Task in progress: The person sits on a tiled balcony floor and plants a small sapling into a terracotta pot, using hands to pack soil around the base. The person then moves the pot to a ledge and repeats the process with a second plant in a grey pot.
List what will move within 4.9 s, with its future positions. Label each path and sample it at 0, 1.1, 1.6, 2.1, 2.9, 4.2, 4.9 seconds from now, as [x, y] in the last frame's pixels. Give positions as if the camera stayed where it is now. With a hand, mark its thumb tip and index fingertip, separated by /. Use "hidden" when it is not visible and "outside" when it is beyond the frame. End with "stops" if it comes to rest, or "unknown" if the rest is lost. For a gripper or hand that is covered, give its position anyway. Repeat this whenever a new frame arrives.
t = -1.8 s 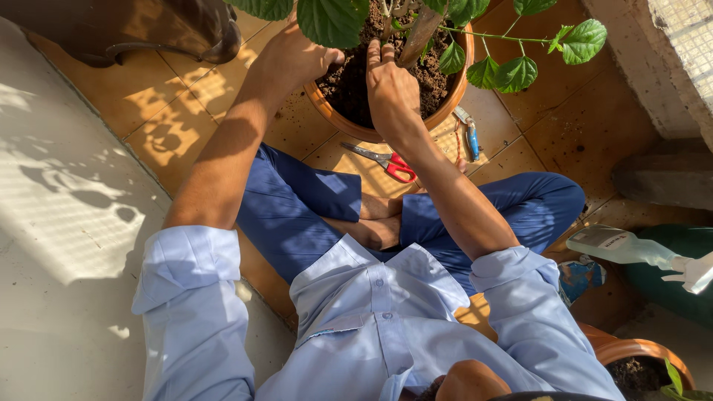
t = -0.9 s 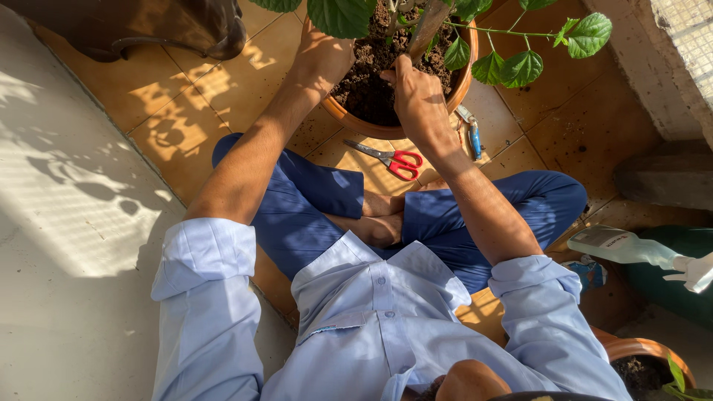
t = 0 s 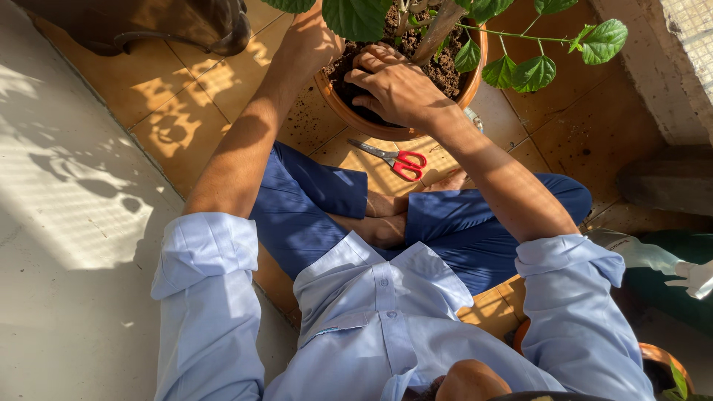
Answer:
left hand: [344, 29]/[340, 28] [346, 38]/[341, 33] [348, 32]/[343, 25] [351, 30]/[347, 21] [373, 25]/[369, 12] [363, 21]/[359, 2] [351, 16]/outside
right hand: [358, 104]/[349, 77] [376, 84]/[357, 71] [354, 59]/[375, 57] [407, 85]/[386, 69] [405, 82]/[403, 73] [407, 79]/[406, 71] [384, 91]/[384, 88]

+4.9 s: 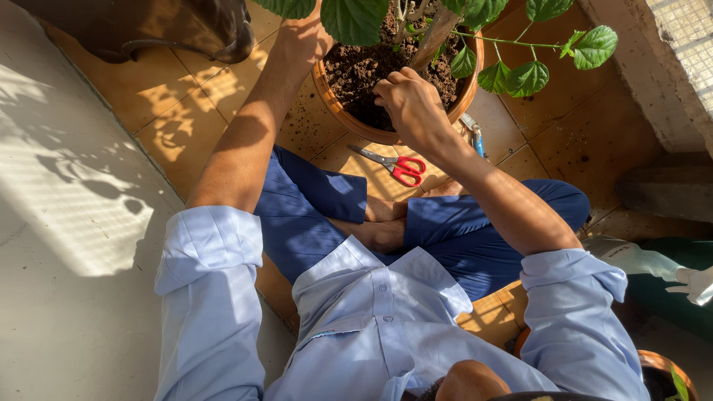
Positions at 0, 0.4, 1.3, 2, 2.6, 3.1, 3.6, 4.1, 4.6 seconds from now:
left hand: [349, 26]/[344, 4] [358, 33]/[353, 8] [366, 25]/outside [374, 22]/outside [379, 58]/[375, 23] [387, 32]/outside [385, 29]/outside stops
right hand: [382, 99]/[381, 96] [388, 93]/[401, 90] [408, 108]/[418, 104] [429, 93]/[427, 87] [453, 64]/[450, 51] [453, 43]/[447, 30] [452, 40]/[445, 25] [450, 31]/[445, 21] [438, 18]/[432, 2]

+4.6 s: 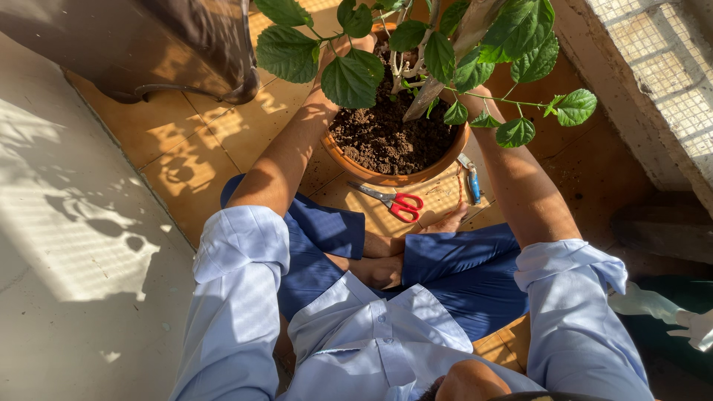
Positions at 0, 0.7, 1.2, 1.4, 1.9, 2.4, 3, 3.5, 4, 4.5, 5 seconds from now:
left hand: [381, 71]/[371, 42] [383, 70]/[371, 43] [378, 87]/[370, 60] [374, 111]/[365, 86] [367, 61]/[373, 50] [398, 146]/[398, 122] [360, 106]/[363, 89] [381, 144]/[381, 116] [352, 126]/[353, 100] [374, 72]/[380, 46] [386, 149]/[388, 128]
right hand: [429, 65]/[424, 51] [429, 74]/[428, 57] [438, 101]/[445, 83] [429, 128]/[426, 71] [418, 81]/[417, 67] [413, 140]/[429, 109] [424, 123]/[429, 102] [411, 159]/[431, 107] [436, 105]/[431, 81] [426, 89]/[427, 64] [402, 155]/[409, 122]

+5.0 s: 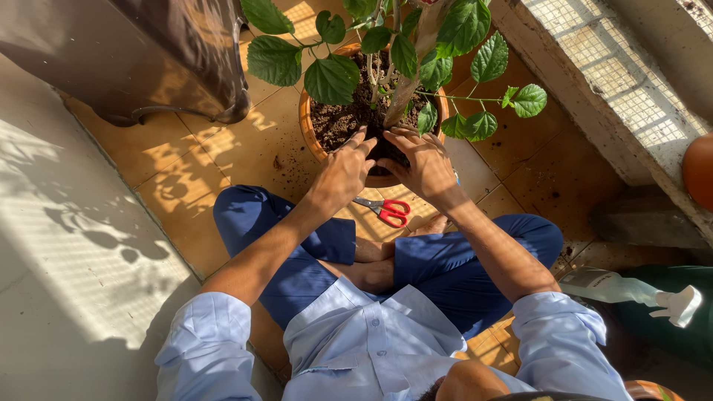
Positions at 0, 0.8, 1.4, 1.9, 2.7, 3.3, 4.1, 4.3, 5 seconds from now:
left hand: [368, 160]/[370, 140] [357, 177]/[359, 149] [356, 143]/[356, 131] [326, 116]/[340, 112] [366, 110]/[354, 119] [354, 114]/[356, 97] [340, 116]/[339, 114] [332, 112]/[333, 111] [336, 109]/[339, 104]
right hand: [383, 165]/[388, 133] [402, 175]/[394, 145] [393, 162]/[394, 144] [382, 142]/[385, 133] [392, 136]/[387, 132] [380, 138]/[394, 128] [391, 130]/[386, 125] [381, 133]/[386, 129] [369, 144]/[364, 123]

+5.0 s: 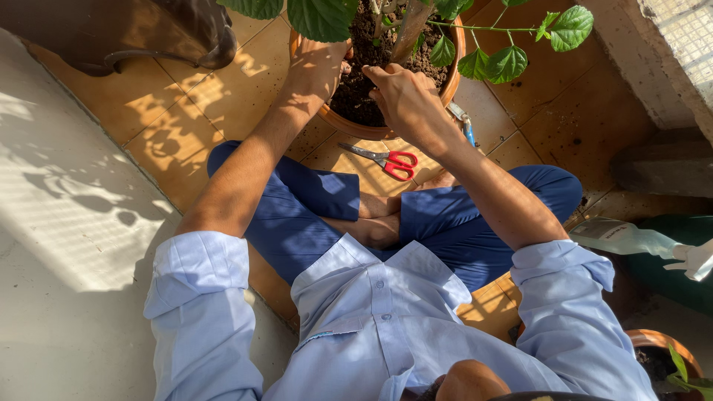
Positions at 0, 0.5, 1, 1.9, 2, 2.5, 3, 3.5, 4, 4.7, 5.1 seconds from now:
left hand: [336, 54]/[340, 48] [333, 54]/[333, 50] [344, 51]/[341, 51] [339, 47]/[336, 49] [342, 47]/[339, 47] [357, 45]/[348, 28] [342, 39]/[339, 45] [334, 38]/[334, 25] [324, 44]/[311, 42] [342, 33]/[347, 46] [351, 40]/[353, 45]
right hand: [375, 95]/[370, 69] [362, 102]/[359, 88] [384, 64]/[385, 64] [390, 69]/[391, 65] [406, 67]/[389, 56] [394, 69]/[386, 55] [379, 77]/[399, 74] [351, 57]/[338, 39] [354, 83]/[352, 67] [381, 80]/[400, 88] [378, 100]/[386, 84]

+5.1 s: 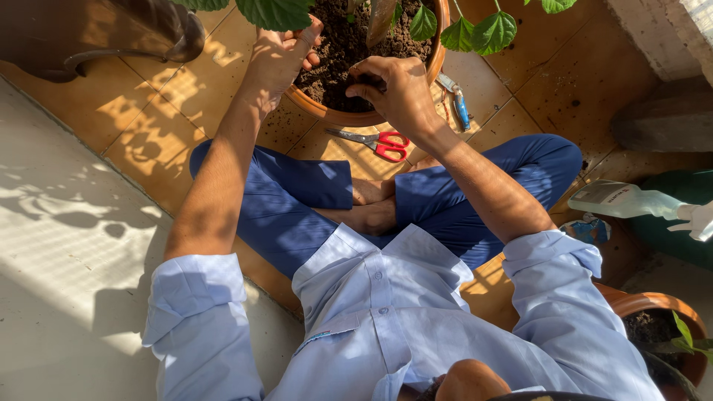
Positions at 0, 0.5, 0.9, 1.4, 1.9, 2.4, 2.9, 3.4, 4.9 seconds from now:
small clump of soil debris: hidden [314, 72] [344, 71] [331, 67] [277, 89] [240, 104] hidden hidden hidden
left hand: [315, 26]/[319, 31] [325, 31]/[330, 57] [332, 58]/[339, 49] [340, 69]/[348, 51] [217, 89]/[218, 94] [219, 84]/[225, 86] [290, 3]/outside outside [305, 36]/[298, 43]
right hand: [351, 90]/[358, 72] [352, 65]/[366, 73] [365, 73]/[349, 53] [366, 68]/[373, 70] [411, 62]/[431, 32] [398, 58]/[400, 12] [404, 5]/outside outside outside

